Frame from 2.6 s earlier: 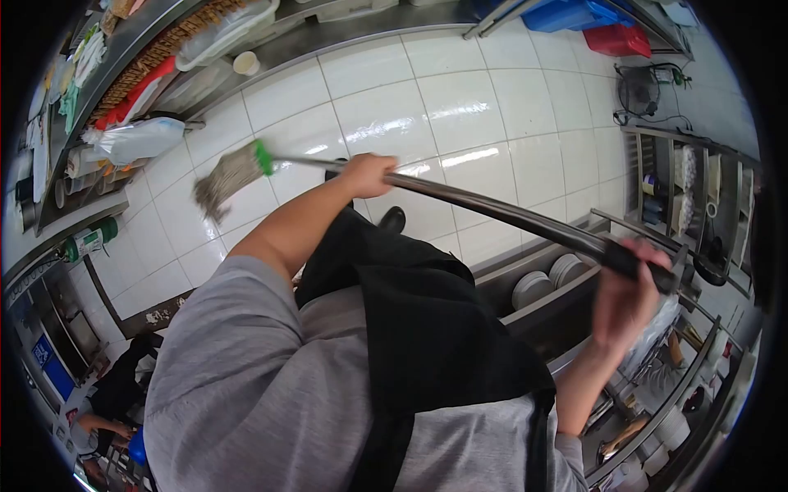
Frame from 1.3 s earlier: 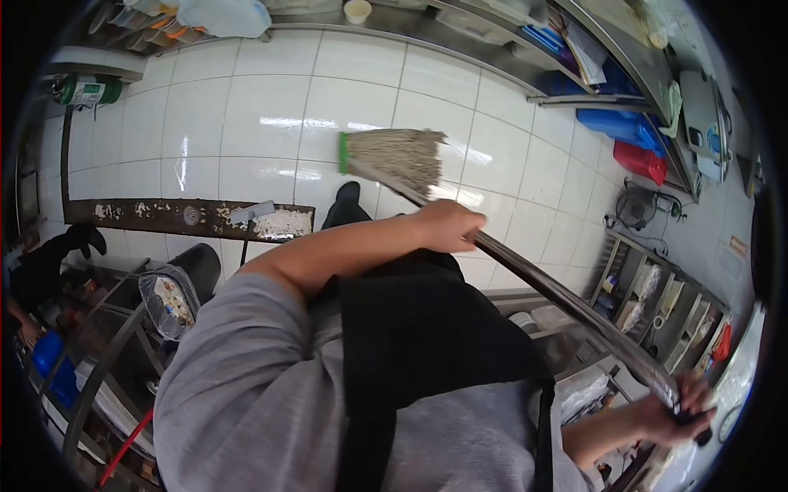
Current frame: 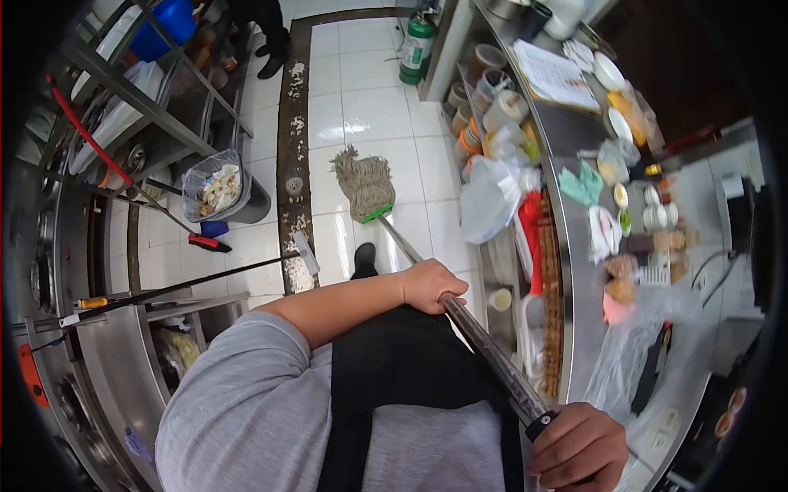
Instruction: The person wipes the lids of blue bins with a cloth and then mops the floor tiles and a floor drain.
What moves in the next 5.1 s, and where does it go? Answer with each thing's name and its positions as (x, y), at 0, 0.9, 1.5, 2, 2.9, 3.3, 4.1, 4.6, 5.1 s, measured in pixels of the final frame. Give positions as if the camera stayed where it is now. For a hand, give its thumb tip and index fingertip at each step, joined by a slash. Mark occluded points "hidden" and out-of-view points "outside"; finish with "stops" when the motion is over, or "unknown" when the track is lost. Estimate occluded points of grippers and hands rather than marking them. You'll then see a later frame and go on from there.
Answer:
string mop with metal handle and green clamp: (425, 273) outside outside (399, 28) (412, 38) (357, 14) outside outside outside
left hand: (464, 303)/(443, 292) (342, 85)/(323, 60) (353, 22)/(341, 6) (419, 62)/(430, 58) (423, 75)/(426, 75) (373, 58)/(376, 58) (387, 3)/outside (297, 52)/(301, 42) (279, 135)/(261, 141)

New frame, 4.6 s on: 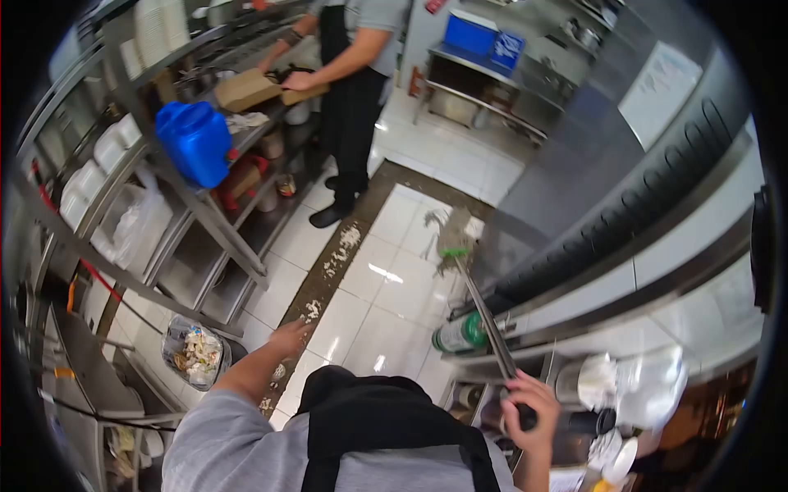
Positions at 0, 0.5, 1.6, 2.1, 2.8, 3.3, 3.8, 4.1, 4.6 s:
string mop with metal handle and green clamp: (478, 301) (501, 241) (368, 197) (301, 171) (314, 170) (322, 169) (320, 166) (315, 164) (290, 151)
left hand: (300, 343)/(313, 325) (247, 410)/(232, 394) (241, 334)/(233, 327) (320, 170)/(310, 160) (337, 179)/(333, 182) (343, 184)/(338, 187) (341, 177)/(337, 180) (332, 170)/(331, 174) (311, 229)/(299, 222)
right hand: (507, 406)/(511, 401) (491, 229)/(491, 236) outside (325, 80)/(337, 88) (326, 90)/(332, 97) (337, 93)/(342, 99) (339, 95)/(340, 99) (320, 74)/(328, 82) (296, 128)/(306, 134)

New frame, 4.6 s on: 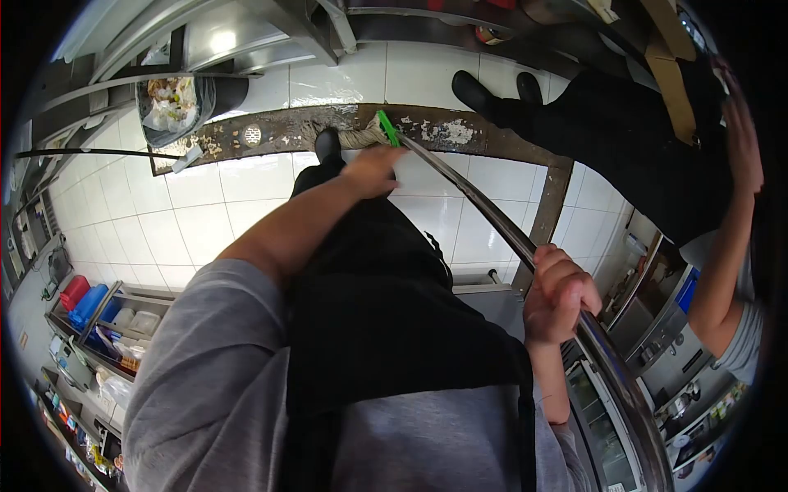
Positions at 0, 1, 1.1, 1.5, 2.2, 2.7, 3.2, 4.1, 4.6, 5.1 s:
string mop with metal handle and green clamp: (511, 234) (548, 283) (558, 275) (571, 283) (578, 249) (537, 287) (522, 276) (442, 312) (400, 352) (295, 339)
left hand: (398, 184)/(406, 151) (290, 172)/(293, 153) (317, 146)/(324, 131) unknown
right hand: (574, 289)/(556, 296) (587, 304)/(572, 313) (595, 297)/(580, 307) (600, 302)/(587, 310) (604, 260)/(591, 277) (573, 294)/(563, 313) (566, 312)/(549, 326) (552, 399)/(524, 402) (506, 444)/(488, 432) outside/(410, 480)

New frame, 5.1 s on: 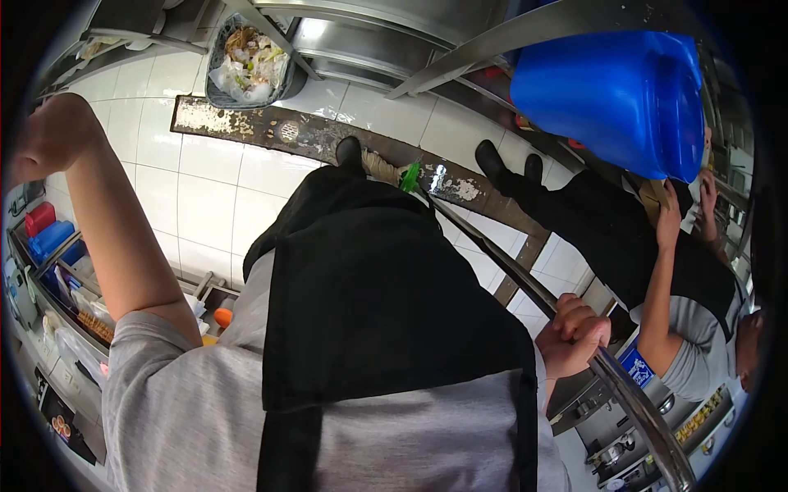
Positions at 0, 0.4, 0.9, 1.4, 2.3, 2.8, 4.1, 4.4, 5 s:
string mop with metal handle and green clamp: (536, 292) (530, 322) (542, 321) (565, 304) (585, 282) (570, 304) (534, 304) (527, 307) (510, 342)
right hand: (604, 327)/(579, 338) (600, 374)/(574, 367) (584, 347)/(565, 347) (587, 329)/(574, 330) (600, 281)/(593, 291) (601, 316)/(601, 310) (616, 385)/(605, 386) (613, 388)/(599, 386) (510, 381)/(517, 375)

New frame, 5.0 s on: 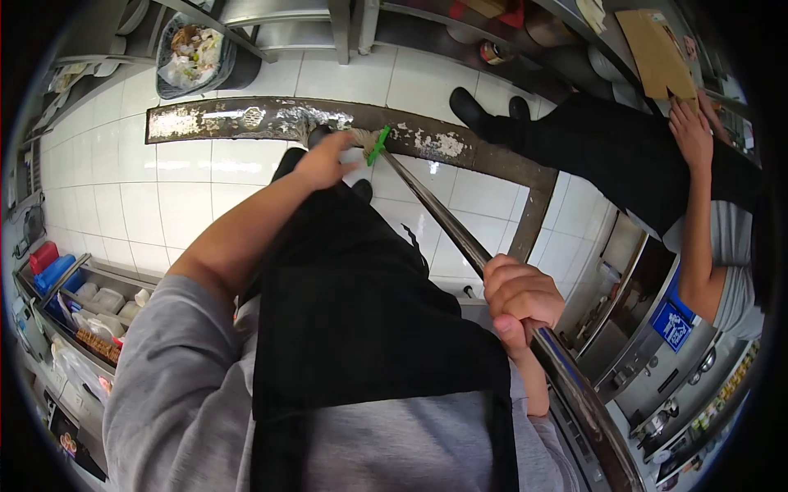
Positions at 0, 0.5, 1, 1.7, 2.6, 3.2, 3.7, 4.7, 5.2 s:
string mop with metal handle and green clamp: (474, 252) (460, 157) (456, 180) (415, 114) (504, 119) (534, 175) (543, 123) (569, 154) (487, 278)
left hand: (356, 166)/(352, 139) (155, 37)/(147, 35) (166, 152)/(165, 132) (157, 98)/(163, 75) (197, 70)/(209, 48) (214, 144)/(223, 122) (215, 63)/(228, 42) (233, 84)/(249, 68) (205, 243)/(211, 223)
right hand: (485, 330)/(504, 322) (509, 222)/(525, 240) (506, 245)/(518, 256) (460, 164)/(486, 192) (563, 163)/(563, 194) (571, 228)/(577, 239) (595, 194)/(592, 210) (574, 174)/(589, 197) (439, 265)/(456, 231)

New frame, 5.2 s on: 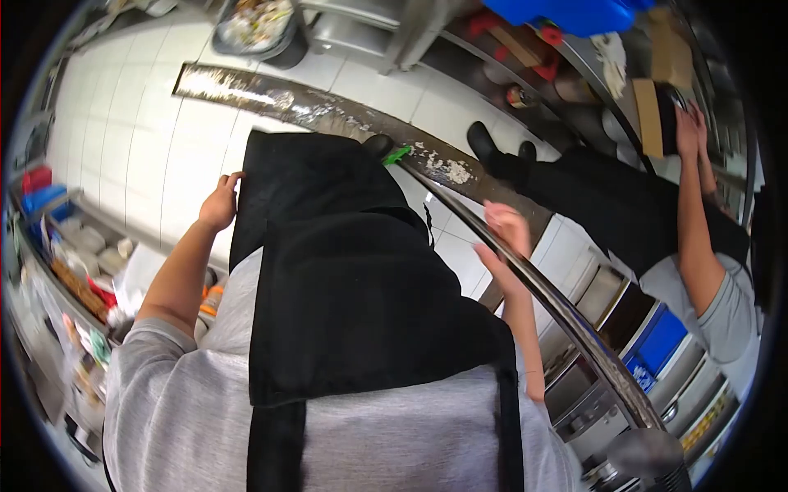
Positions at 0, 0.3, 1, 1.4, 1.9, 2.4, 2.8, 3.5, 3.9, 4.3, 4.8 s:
string mop with metal handle and green clamp: (511, 261) (450, 239) (41, 269) (24, 306) (46, 311) (68, 313) (41, 254) (50, 237) (80, 269) (116, 281) (42, 219)
left hand: (232, 194)/(243, 176) (203, 257)/(203, 241) (173, 303)/(167, 293) (167, 328)/(163, 322) (130, 307)/(122, 303) (86, 253)/(91, 264) (67, 212)/(59, 229) (64, 198)/(59, 202) (95, 226)/(96, 233) (163, 241)/(168, 255) (58, 182)/(63, 191)
right hand: (474, 245)/(493, 219) (415, 231)/(420, 224) unknown

